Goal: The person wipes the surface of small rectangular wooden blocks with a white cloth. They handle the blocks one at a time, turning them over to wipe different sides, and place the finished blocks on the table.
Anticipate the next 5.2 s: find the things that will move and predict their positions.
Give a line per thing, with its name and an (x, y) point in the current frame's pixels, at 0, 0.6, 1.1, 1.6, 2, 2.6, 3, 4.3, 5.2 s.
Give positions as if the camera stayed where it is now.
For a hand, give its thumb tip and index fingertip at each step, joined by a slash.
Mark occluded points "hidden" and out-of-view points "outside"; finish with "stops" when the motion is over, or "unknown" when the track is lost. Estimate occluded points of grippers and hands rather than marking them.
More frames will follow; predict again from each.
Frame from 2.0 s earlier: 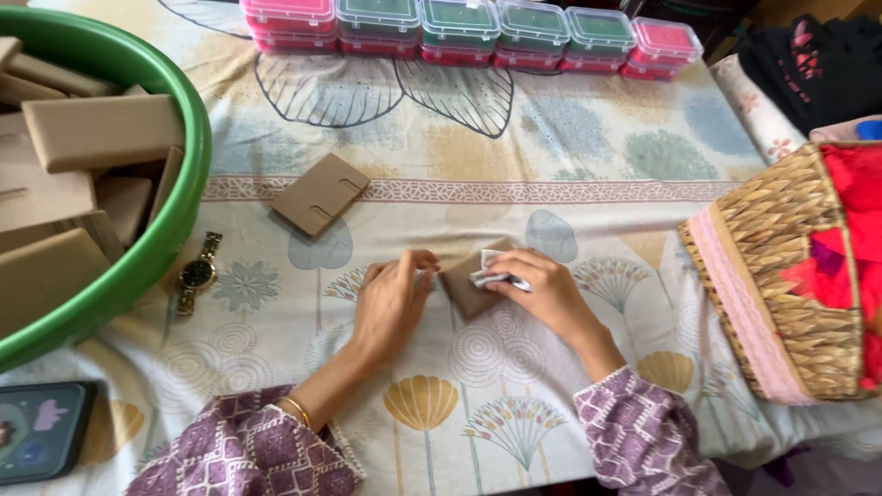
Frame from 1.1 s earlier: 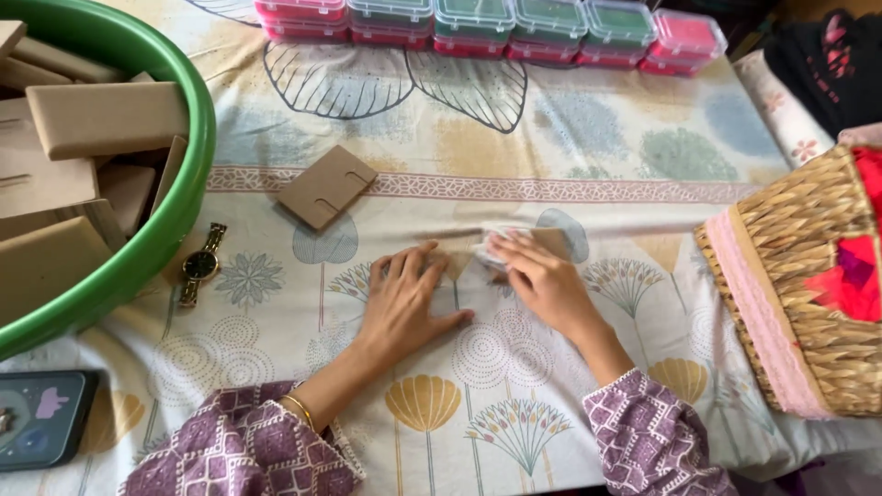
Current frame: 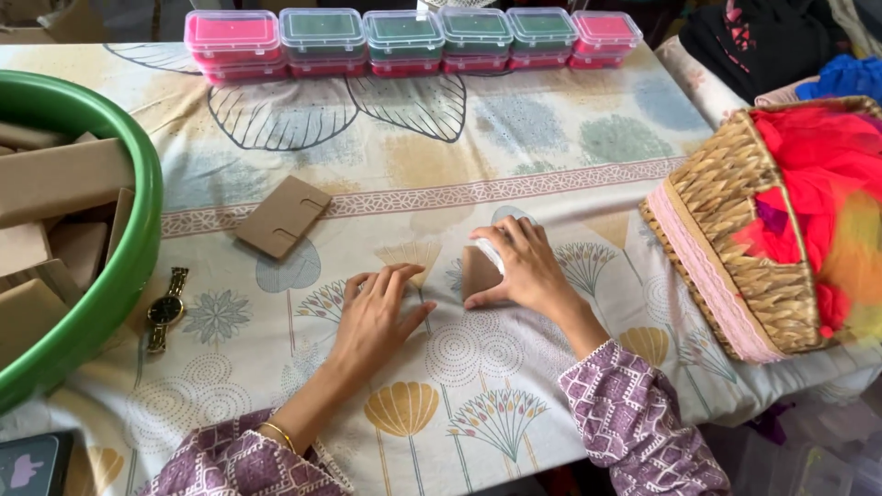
slotted wooden block: (488, 274) (450, 298) (443, 265) (437, 272) (446, 270) (442, 276) (436, 288) (452, 290) (446, 286)
white cloth: (493, 251) (467, 283) (434, 271) (444, 265) (424, 274) (444, 257) (427, 266) (500, 241) (452, 255)
left hand: (434, 307)/(416, 267) (433, 315)/(428, 296) (440, 326)/(404, 258) (439, 327)/(404, 262) (431, 328)/(404, 263) (438, 326)/(409, 268) (437, 327)/(408, 270) (428, 299)/(414, 271) (440, 328)/(415, 260)
right hand: (462, 310)/(474, 233) (451, 313)/(454, 272) (436, 294)/(424, 264) (437, 298)/(419, 256) (440, 298)/(411, 270) (457, 282)/(445, 270) (432, 308)/(415, 261) (481, 253)/(482, 232) (458, 277)/(434, 253)

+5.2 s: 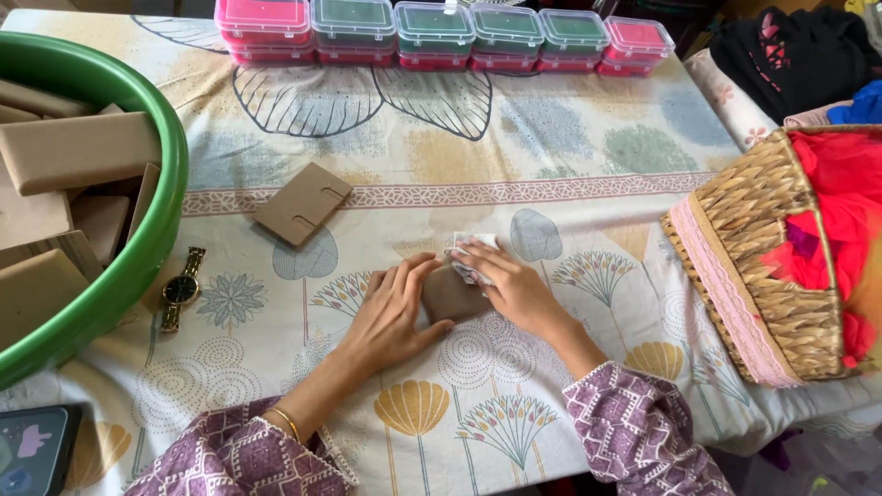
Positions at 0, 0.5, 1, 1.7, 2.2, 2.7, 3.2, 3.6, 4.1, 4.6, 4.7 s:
slotted wooden block: (462, 287) (460, 284) (468, 278) (470, 268) (462, 277) (461, 286) (469, 273) (461, 275) (461, 276) (464, 281) (465, 283)
white cloth: (470, 256) (468, 273) (510, 241) (457, 260) (453, 268) (512, 265) (453, 276) (449, 279) (438, 285) (471, 261) (479, 251)
left hand: (453, 329)/(433, 259) (438, 294)/(434, 276) (438, 296)/(429, 258) (453, 329)/(430, 256) (450, 323)/(425, 267) (415, 273)/(414, 280) (447, 320)/(423, 261) stops
right hand: (474, 279)/(452, 253) (464, 301)/(452, 261) (499, 254)/(502, 232) (444, 305)/(432, 258) (443, 336)/(429, 267) (493, 279)/(496, 255) (449, 323)/(435, 264) (453, 295)/(428, 269) (461, 290)/(430, 274) (481, 268)/(459, 257) (491, 265)/(473, 248)

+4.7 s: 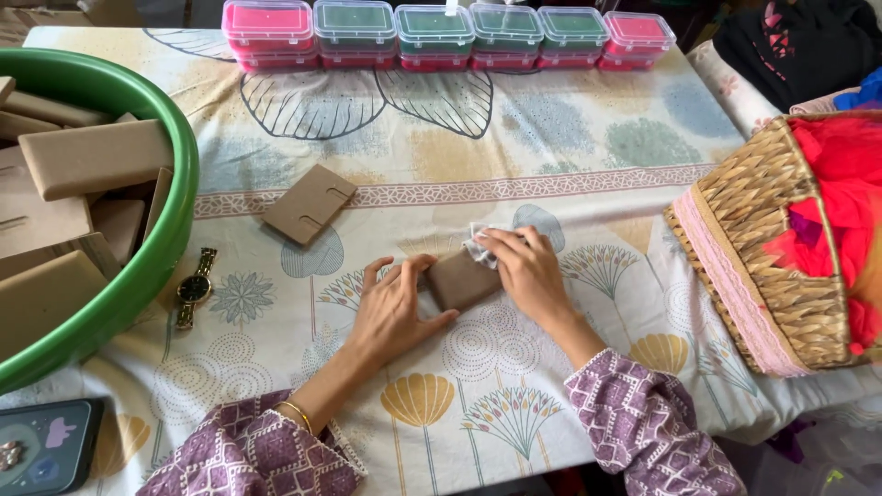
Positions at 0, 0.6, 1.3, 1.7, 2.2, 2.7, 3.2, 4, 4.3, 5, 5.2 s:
slotted wooden block: (469, 276) (462, 273) (466, 274) (464, 272) (466, 258) (469, 276) (464, 297) (447, 268) (451, 272) (587, 187) (569, 199)
white cloth: (482, 244) (498, 250) (475, 253) (466, 254) (460, 260) (495, 243) (469, 273) (461, 255) (503, 277) (594, 238) (606, 241)
left hand: (454, 318)/(428, 256) (438, 297)/(435, 263) (460, 319)/(428, 255) (456, 320)/(426, 260) (446, 295)/(427, 273) (441, 284)/(418, 267) (469, 338)/(439, 264) (431, 279)/(413, 253) (412, 255)/(405, 241) (327, 232)/(294, 195) (333, 233)/(290, 199)
right hand: (494, 258)/(476, 241) (505, 250)/(499, 236) (485, 271)/(459, 251) (485, 263)/(454, 246) (477, 276)/(462, 261) (511, 252)/(498, 240) (469, 287)/(459, 272) (475, 278)/(467, 262) (477, 275)/(478, 270) (599, 207)/(605, 202) (608, 203)/(609, 210)

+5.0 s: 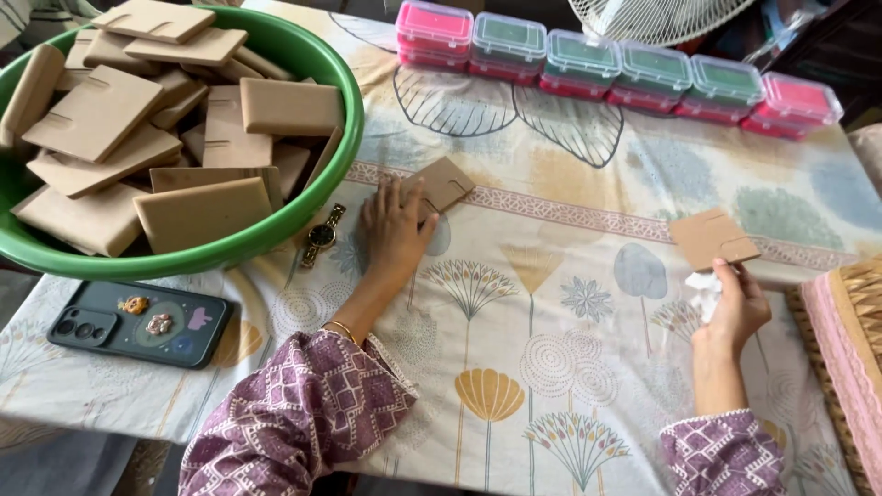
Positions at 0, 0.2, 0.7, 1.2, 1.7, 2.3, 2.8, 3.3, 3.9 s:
slotted wooden block: (712, 238) (689, 245) (637, 253) stops
slotted wooden block: (431, 190) (434, 195) (546, 286) (547, 292) (555, 293) stops
white cloth: (704, 293) (719, 300) (688, 257) (578, 270) (565, 273) (528, 295) (528, 302) (532, 292) (535, 290)
left hand: (438, 218)/(420, 177) (445, 219)/(416, 179) (543, 320)/(522, 249) (531, 332)/(526, 260) (535, 343)/(535, 263) (534, 341)/(528, 262) (534, 339)/(530, 263) stops
right hand: (719, 262)/(728, 259) (732, 260)/(731, 269) (697, 261)/(693, 250) (576, 293)/(559, 270) (573, 294)/(553, 275) (536, 314)/(519, 300) (535, 324)/(518, 308) (535, 316)/(526, 296) (544, 305)/(529, 294)

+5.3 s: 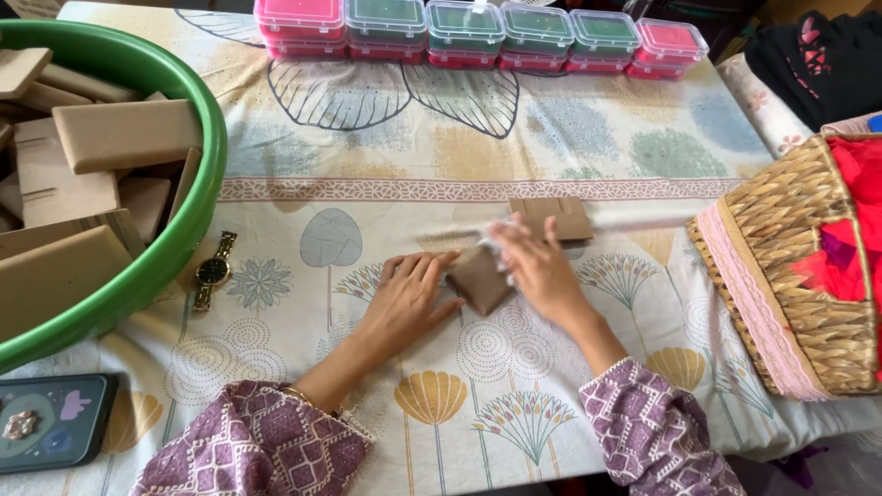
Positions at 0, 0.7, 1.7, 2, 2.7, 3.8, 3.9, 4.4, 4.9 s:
white cloth: (502, 241) (491, 256) (468, 281) (482, 250) (472, 278) (474, 263) (489, 245) stops
left hand: (463, 304)/(449, 252) (453, 293)/(454, 252) (457, 298)/(455, 256) (462, 303)/(459, 255) (456, 293)/(457, 257) (474, 324)/(451, 252) stops
right hand: (497, 263)/(481, 229) (484, 289)/(491, 227) (480, 281)/(463, 266) (481, 279)/(471, 247) (469, 314)/(462, 267) (479, 282)/(466, 251) (494, 269)/(474, 243) (496, 270)/(481, 259) (499, 268)/(485, 253)

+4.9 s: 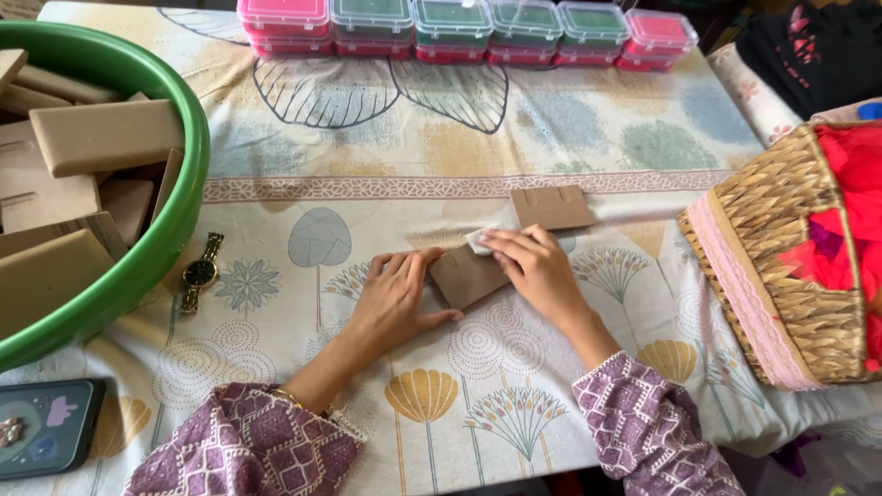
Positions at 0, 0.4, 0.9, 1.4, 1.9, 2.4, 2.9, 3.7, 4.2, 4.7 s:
slotted wooden block: (470, 274) (467, 274) (465, 268) (467, 268) (474, 258) (467, 267) (462, 259) (471, 270) (469, 252) (483, 268)
white cloth: (484, 241) (465, 249) (451, 266) (453, 264) (515, 253) (472, 243) (447, 279) (478, 234) (460, 257) (526, 246)
left hand: (461, 321)/(438, 249) (459, 322)/(438, 249) (458, 319)/(437, 249) (458, 302)/(423, 250) (456, 296)/(438, 247) (441, 282)/(444, 254) (446, 302)/(443, 251) (449, 303)/(447, 251) (442, 281)/(443, 253) (460, 317)/(451, 260)
right hand: (492, 265)/(477, 249) (480, 273)/(455, 259) (470, 283)/(451, 269) (463, 299)/(452, 263) (495, 260)/(498, 242) (500, 254)/(491, 236) (472, 287)/(452, 279) (478, 266)/(471, 230) (460, 289)/(456, 254) (521, 240)/(520, 226)

